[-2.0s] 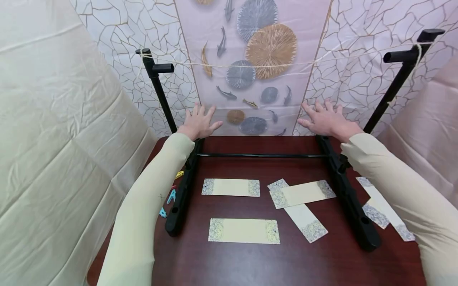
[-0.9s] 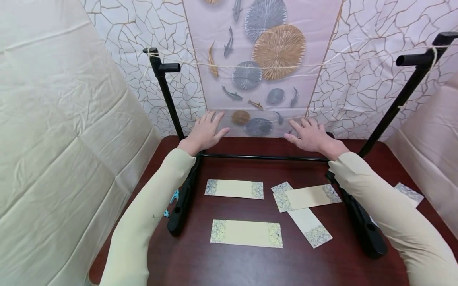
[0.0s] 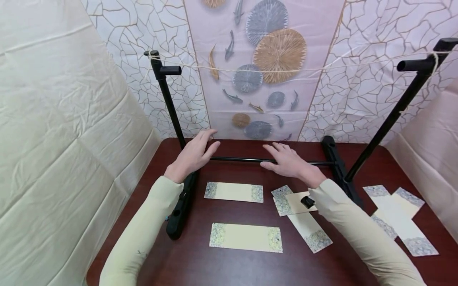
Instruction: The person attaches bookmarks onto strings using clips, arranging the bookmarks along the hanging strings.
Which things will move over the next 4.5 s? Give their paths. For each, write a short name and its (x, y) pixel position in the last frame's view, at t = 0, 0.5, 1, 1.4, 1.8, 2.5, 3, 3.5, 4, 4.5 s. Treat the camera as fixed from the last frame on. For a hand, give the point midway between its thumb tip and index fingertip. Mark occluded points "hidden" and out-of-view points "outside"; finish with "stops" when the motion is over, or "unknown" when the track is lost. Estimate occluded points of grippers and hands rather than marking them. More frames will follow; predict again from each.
cream bookmark with patterned ends: (234, 191) (234, 191) (234, 191) (234, 191) (234, 191) (236, 192) (236, 192) (234, 185) (228, 174) (224, 163)
yellow clothespin: (181, 177) (181, 177) (181, 177) (181, 177) (179, 176) (180, 176) (177, 166) (172, 155) (167, 146) (163, 138)
left hand: (223, 138) (209, 149) (184, 156) (182, 164) (183, 173) (182, 178) (182, 164) (176, 152) (167, 141) (164, 133)
right hand: (267, 154) (254, 172) (252, 186) (248, 189) (249, 191) (253, 191) (253, 189) (251, 182) (249, 174) (251, 166)

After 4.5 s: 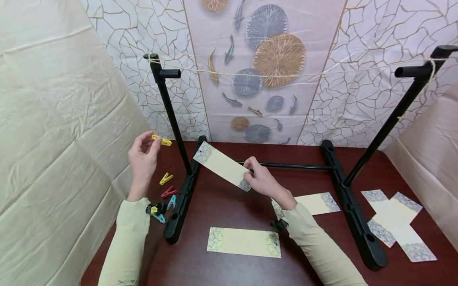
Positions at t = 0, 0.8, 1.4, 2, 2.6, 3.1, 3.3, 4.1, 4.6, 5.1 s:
cream bookmark with patterned ends: (223, 166) (220, 144) (218, 128) (211, 120) (206, 113) (201, 109) (200, 109) (199, 107) (200, 108) (195, 113)
yellow clothespin: (162, 141) (166, 121) (177, 91) (176, 65) (178, 48) (186, 59) (188, 61) (193, 69) stops
left hand: (163, 136) (165, 118) (175, 87) (179, 61) (180, 41) (193, 47) (195, 49) (200, 57) (193, 54) (172, 63)
right hand: (250, 169) (247, 154) (240, 145) (234, 140) (226, 134) (222, 132) (221, 131) (220, 129) (220, 133) (227, 150)

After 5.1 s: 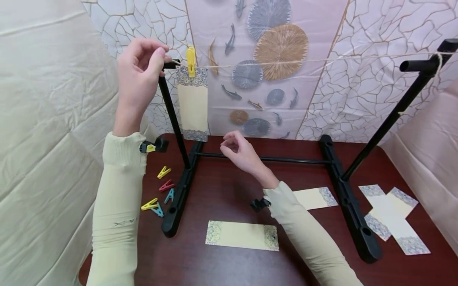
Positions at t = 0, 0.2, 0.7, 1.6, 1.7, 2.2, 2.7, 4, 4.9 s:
cream bookmark with patterned ends: (242, 235) (242, 235) (242, 235) (242, 235) (242, 235) (242, 235) (242, 235) (242, 235) (239, 219)
light blue clothespin: (170, 195) (170, 195) (170, 195) (170, 195) (170, 195) (170, 195) (170, 195) (171, 195) (164, 181)
left hand: (170, 52) (165, 61) (159, 89) (168, 140) (168, 144) (175, 167) (177, 182) (176, 195) (169, 182)
right hand: (226, 144) (228, 154) (234, 174) (254, 204) (255, 208) (266, 227) (268, 235) (268, 231) (269, 216)

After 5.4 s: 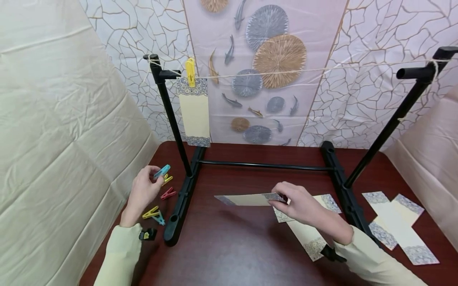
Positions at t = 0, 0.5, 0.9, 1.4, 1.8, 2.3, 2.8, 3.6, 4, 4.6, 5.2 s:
cream bookmark with patterned ends: (250, 199) (265, 196) (261, 189) (261, 178) (257, 169) (251, 161) (244, 150) (237, 137) (233, 131) (228, 122) (225, 116)
light blue clothespin: (162, 172) (159, 160) (164, 152) (164, 142) (169, 133) (173, 118) (182, 99) (199, 70) (210, 69) (219, 71) (219, 79)
left hand: (167, 173) (163, 160) (166, 155) (165, 145) (169, 136) (173, 118) (185, 98) (198, 67) (210, 60) (225, 59) (227, 65)
right hand: (275, 201) (274, 190) (271, 181) (271, 165) (268, 154) (261, 142) (253, 129) (243, 117) (240, 111) (236, 102) (233, 96)

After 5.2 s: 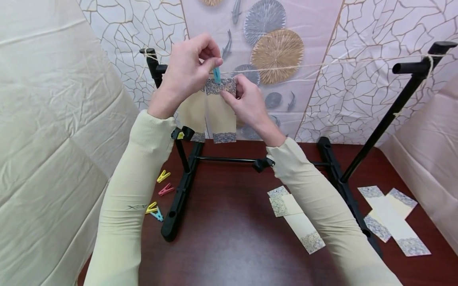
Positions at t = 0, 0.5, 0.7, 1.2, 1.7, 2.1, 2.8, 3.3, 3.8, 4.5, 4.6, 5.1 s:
cream bookmark with patterned ends: (288, 205) (288, 205) (288, 205) (288, 205) (288, 205) (288, 205) (288, 205) (288, 205) (288, 205) (288, 205) (288, 205) (299, 203)
left hand: (224, 60) (226, 66) (224, 65) (215, 60) (200, 76) (187, 98) (171, 134) (163, 158) (161, 186) (160, 206) (159, 208) (161, 212)
right hand: (231, 92) (229, 88) (230, 87) (244, 101) (258, 123) (270, 142) (281, 166) (291, 177) (306, 194) (315, 200) stops

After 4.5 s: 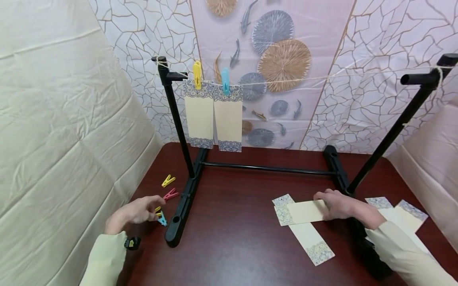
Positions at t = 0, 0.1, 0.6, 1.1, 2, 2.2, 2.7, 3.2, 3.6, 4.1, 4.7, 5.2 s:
cream bookmark with patterned ends: (309, 211) (309, 211) (308, 212) (310, 212) (306, 207) (305, 206) (306, 200) (305, 195) (300, 188) (301, 181) (287, 170) (284, 179)
light blue clothespin: (162, 219) (162, 219) (163, 219) (165, 217) (167, 196) (170, 191) (180, 180) (182, 177) (189, 170) (194, 158) (208, 145) (218, 135)
left hand: (164, 210) (164, 212) (166, 217) (167, 216) (167, 195) (169, 191) (180, 180) (188, 171) (195, 164) (198, 154) (211, 141) (221, 130)
right hand: (321, 209) (322, 209) (323, 208) (327, 212) (326, 206) (327, 204) (328, 201) (325, 193) (325, 187) (322, 178) (311, 166) (305, 159)

